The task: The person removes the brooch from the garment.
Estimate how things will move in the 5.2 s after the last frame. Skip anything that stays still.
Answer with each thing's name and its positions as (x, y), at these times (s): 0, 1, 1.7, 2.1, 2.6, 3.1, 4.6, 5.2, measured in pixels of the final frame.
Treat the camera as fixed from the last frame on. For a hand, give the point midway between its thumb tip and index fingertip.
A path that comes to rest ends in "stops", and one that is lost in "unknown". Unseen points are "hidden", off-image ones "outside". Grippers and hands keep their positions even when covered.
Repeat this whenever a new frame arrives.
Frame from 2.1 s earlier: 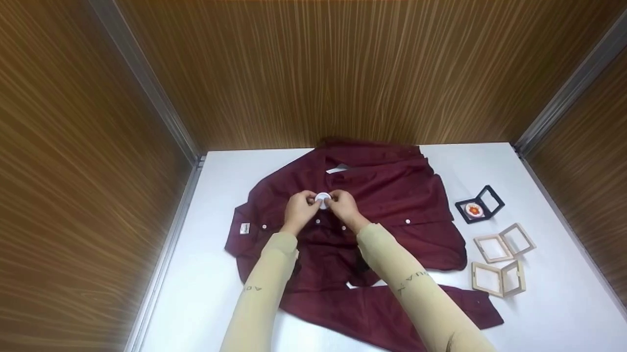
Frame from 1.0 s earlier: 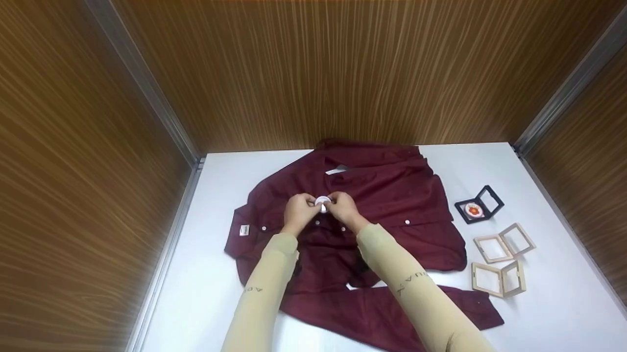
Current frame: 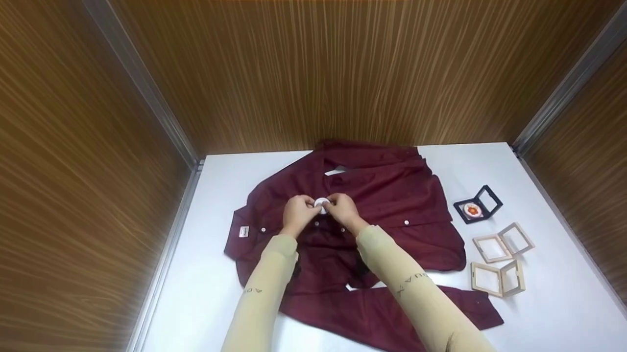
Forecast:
red and yellow round brooch: (322, 205) (323, 206) (324, 203) (322, 201) (324, 202) (330, 201) (367, 201) (383, 203)
left hand: (323, 204) (325, 202) (323, 199) (321, 199) (325, 198) (329, 197) (367, 198) (382, 200)
right hand: (331, 201) (334, 202) (335, 197) (333, 197) (335, 198) (340, 198) (380, 199) (396, 201)

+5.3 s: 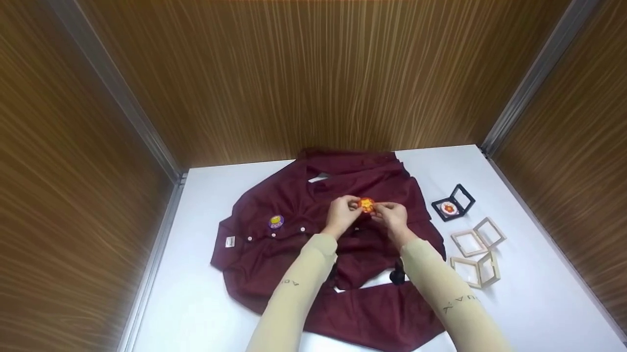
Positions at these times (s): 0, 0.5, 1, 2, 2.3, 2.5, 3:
red and yellow round brooch: (367, 205) (377, 206) (387, 209) (409, 213) (415, 215) (417, 216) (421, 218)
left hand: (366, 203) (377, 203) (388, 205) (411, 211) (415, 213) (417, 213) (423, 216)
right hand: (379, 203) (389, 204) (400, 208) (423, 214) (427, 215) (428, 215) (434, 217)

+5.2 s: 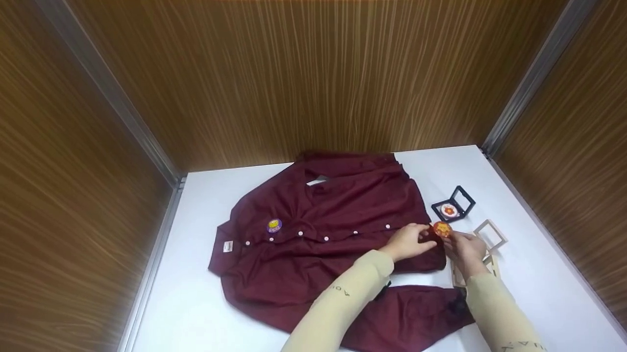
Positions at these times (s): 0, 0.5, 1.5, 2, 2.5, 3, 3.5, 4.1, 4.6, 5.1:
red and yellow round brooch: (442, 230) hidden hidden hidden hidden (467, 243) stops
left hand: (437, 233) (441, 239) (434, 238) (434, 238) (427, 235) (416, 229) (399, 222) (376, 214) (357, 210) (341, 206)

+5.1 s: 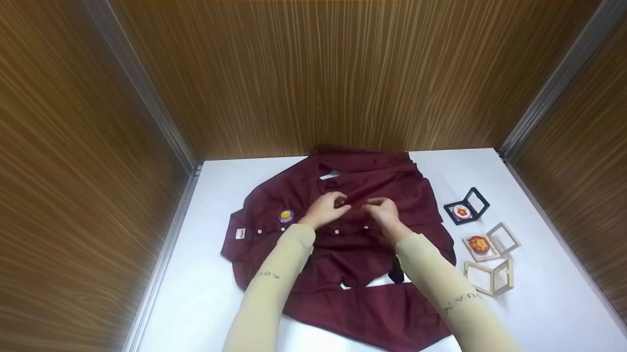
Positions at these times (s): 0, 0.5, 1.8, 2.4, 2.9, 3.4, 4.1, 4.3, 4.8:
left hand: (353, 200) (336, 202) (297, 204) (287, 210) (286, 212) (287, 211) (287, 209) (288, 206) (287, 204)
right hand: (371, 202) (353, 201) (315, 205) (301, 211) (301, 217) (298, 219) (299, 215) (299, 213) (299, 209)

